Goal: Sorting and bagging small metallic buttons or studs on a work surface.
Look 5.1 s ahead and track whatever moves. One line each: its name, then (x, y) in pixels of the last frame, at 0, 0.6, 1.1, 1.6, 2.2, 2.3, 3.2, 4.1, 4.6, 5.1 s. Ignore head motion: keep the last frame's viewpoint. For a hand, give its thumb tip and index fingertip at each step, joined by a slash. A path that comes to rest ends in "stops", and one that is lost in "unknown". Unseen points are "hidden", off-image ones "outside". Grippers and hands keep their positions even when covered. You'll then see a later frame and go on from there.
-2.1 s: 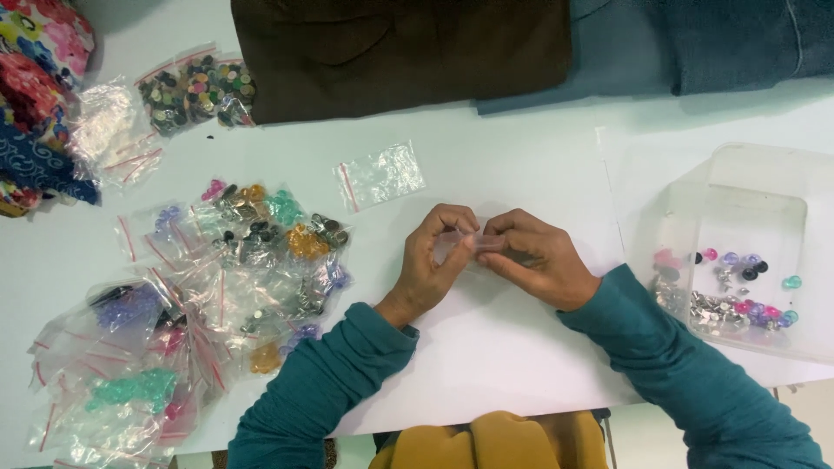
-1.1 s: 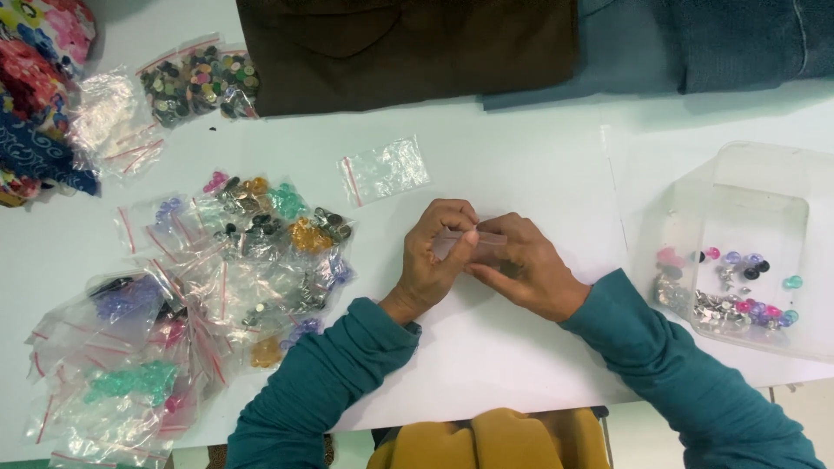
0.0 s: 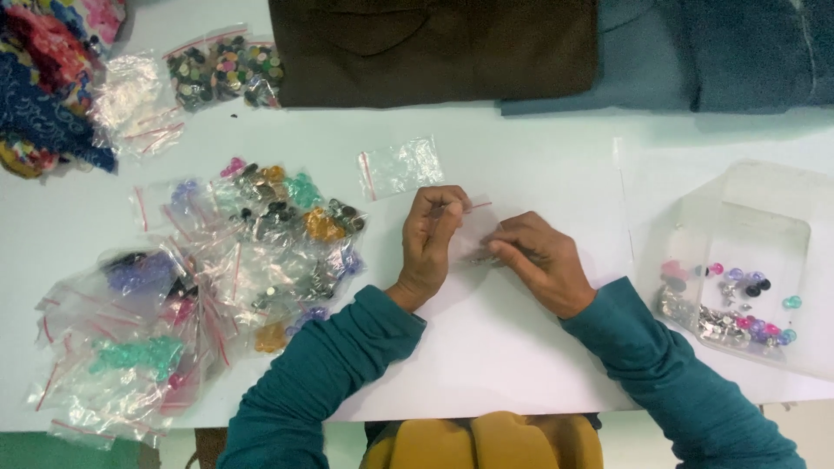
small zip bag of metal buttons: (474, 234) (467, 246) (300, 289) (310, 282) stops
empty clear zip bag: (400, 168) (400, 168) (400, 168) (373, 179) (517, 236) (548, 248) (555, 272) stops
clear plastic tub of buttons: (748, 263) (748, 263) (748, 263) (748, 263) (748, 263) (748, 263) (812, 290) outside outside (829, 319)
left hand: (454, 206)/(459, 206) (428, 262)/(431, 254) (191, 341)/(158, 338) (406, 320)/(413, 307) (536, 295)/(549, 272) (544, 297)/(557, 267) (718, 238)/(774, 159) (733, 289)/outside (759, 289)/(800, 234) (682, 224)/(704, 165)
right hand: (489, 243)/(485, 245) (475, 251)/(466, 254) (271, 321)/(260, 309) (373, 217)/(371, 194) (523, 290)/(519, 282) (530, 296)/(525, 287) (821, 320)/(808, 304) (688, 336)/(701, 309) (697, 331)/(690, 299) (701, 323)/(695, 306)

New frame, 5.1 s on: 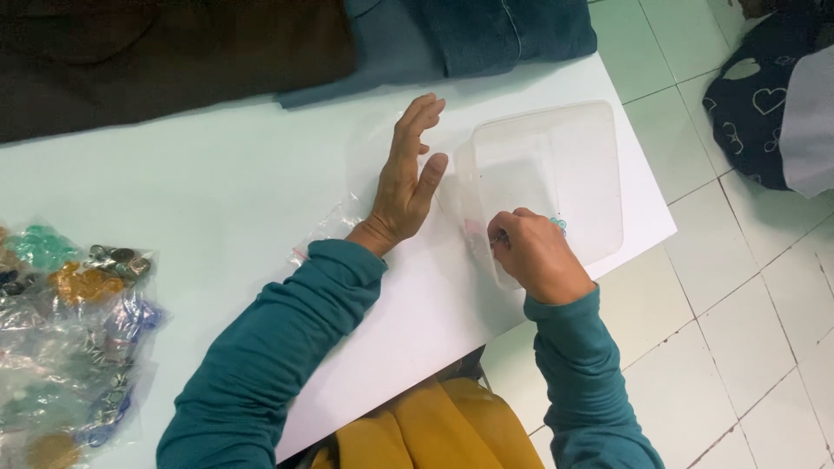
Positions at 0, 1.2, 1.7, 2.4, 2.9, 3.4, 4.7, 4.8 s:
left hand: (440, 159)/(442, 106) (547, 131)/(545, 127) (502, 217)/(517, 200) (492, 206)/(499, 196) (500, 198)/(506, 187) (503, 194)/(505, 187) (301, 199)/(311, 211) (305, 199)/(316, 213)
right hand: (502, 246)/(494, 234) (548, 217)/(547, 202) (555, 197)/(541, 188) (521, 226)/(514, 213) (518, 218)/(516, 211) (521, 195)/(520, 189) (375, 238)/(367, 234) (377, 235)/(366, 231)

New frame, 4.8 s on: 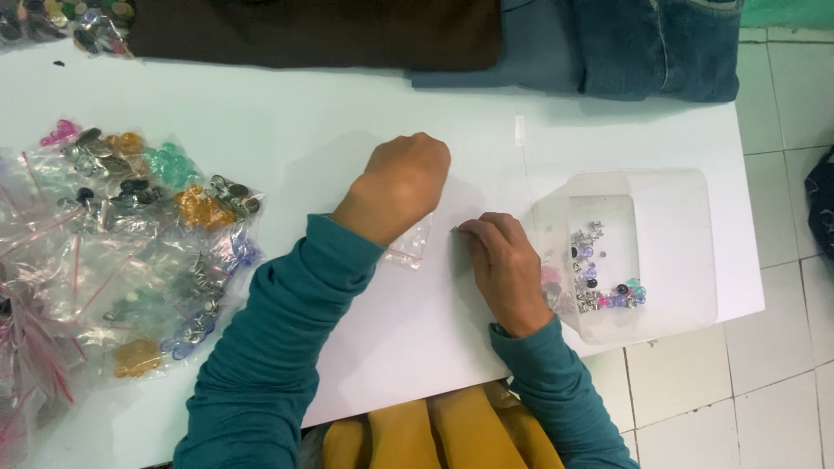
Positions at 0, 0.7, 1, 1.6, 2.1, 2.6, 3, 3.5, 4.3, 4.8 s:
small silver stud: (455, 231) (475, 229) stops
small silver stud: hidden hidden hidden hidden hidden hidden (637, 266) (488, 259) (466, 246) (469, 241)
left hand: (416, 179)/(422, 195) (453, 217)/(451, 226) (553, 215)/(554, 208) (587, 246)/(593, 235) (583, 241)/(586, 232) (614, 236)/(616, 228) (634, 276)/(614, 259) (459, 253)/(457, 262) (436, 244)/(437, 242) (445, 227)/(447, 222)
right hand: (475, 232)/(465, 225) (493, 241)/(487, 225) (562, 309)/(568, 291) (630, 248)/(618, 227) (615, 247)/(610, 239) (640, 235)/(633, 226) (643, 274)/(638, 270) (491, 264)/(490, 258) (473, 253)/(469, 249) (477, 243)/(473, 241)

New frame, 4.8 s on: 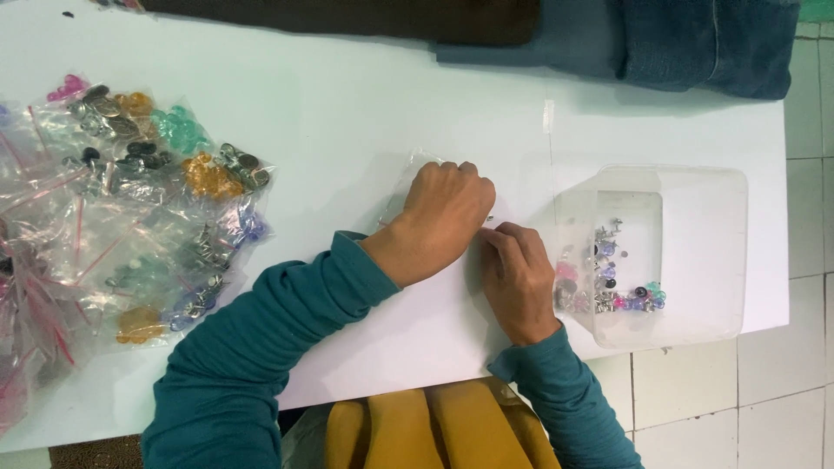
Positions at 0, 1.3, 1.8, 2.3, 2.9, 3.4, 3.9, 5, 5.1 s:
left hand: (457, 215)/(459, 210) (450, 218)/(451, 221) (459, 218)/(457, 222) (464, 208)/(455, 218) (464, 200)/(456, 209) (452, 202)/(448, 212) (620, 261)/(629, 255) (663, 237)/(675, 237) (653, 250)/(670, 247)
right hand: (490, 235)/(485, 232) (501, 239)/(496, 228) (494, 237)/(492, 229) (494, 241)/(491, 235) (477, 246)/(479, 240) (476, 234)/(478, 229) (659, 260)/(666, 249) (641, 221)/(637, 226) (639, 236)/(642, 234)

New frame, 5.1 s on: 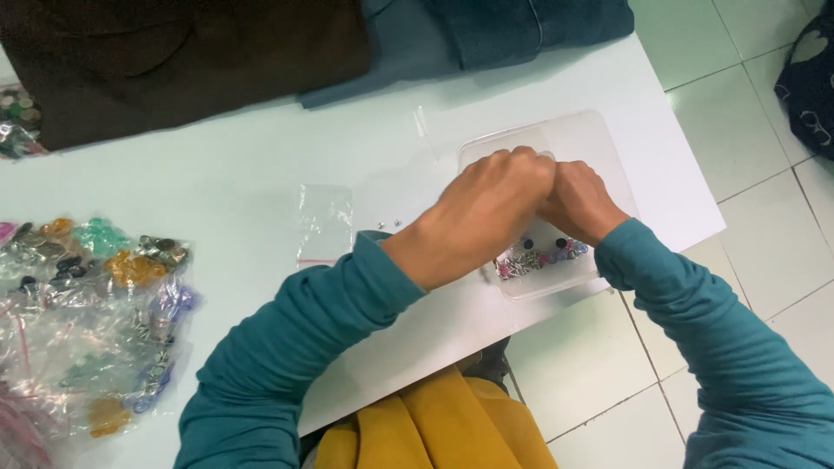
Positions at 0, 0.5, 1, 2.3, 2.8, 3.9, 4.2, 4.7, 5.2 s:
small silver stud: hidden hidden (405, 296) (395, 253) (391, 256) hidden hidden hidden hidden
left hand: (520, 202)/(529, 195) (378, 240)/(377, 245) (356, 272)/(378, 255) (363, 264)/(355, 270) (354, 282)/(352, 278) (477, 214)/(500, 211) (515, 196)/(516, 188) (502, 190)/(504, 185) (510, 187)/(514, 185)
right hand: (536, 194)/(540, 191) (527, 192)/(527, 190) (405, 296)/(397, 293) (397, 255)/(391, 248) (392, 255)/(386, 247) (543, 208)/(542, 198) (538, 210)/(538, 202) (530, 211)/(529, 209) (540, 208)/(536, 204)

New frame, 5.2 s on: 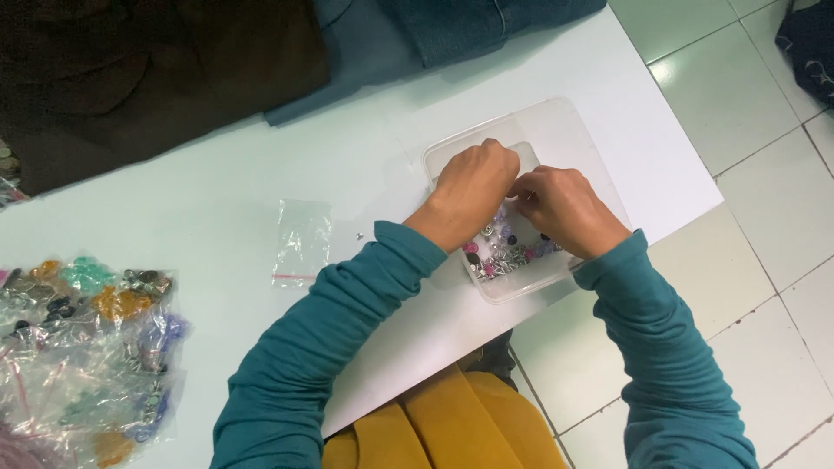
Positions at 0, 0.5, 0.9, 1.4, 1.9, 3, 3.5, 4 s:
small silver stud: hidden hidden (460, 259) (360, 287) (357, 277) (364, 279) (360, 278) hidden
left hand: (488, 184)/(491, 181) (448, 213)/(453, 210) (362, 279)/(358, 283) (334, 296)/(336, 296) (326, 300)/(329, 297) (335, 300)/(350, 294) (354, 296)/(342, 293) (440, 248)/(459, 242)
right hand: (519, 202)/(516, 198) (518, 206)/(512, 196) (474, 271)/(464, 254) (378, 290)/(364, 284) (377, 277)/(362, 272) (381, 279)/(374, 272) (381, 300)/(373, 287) (508, 269)/(505, 249)

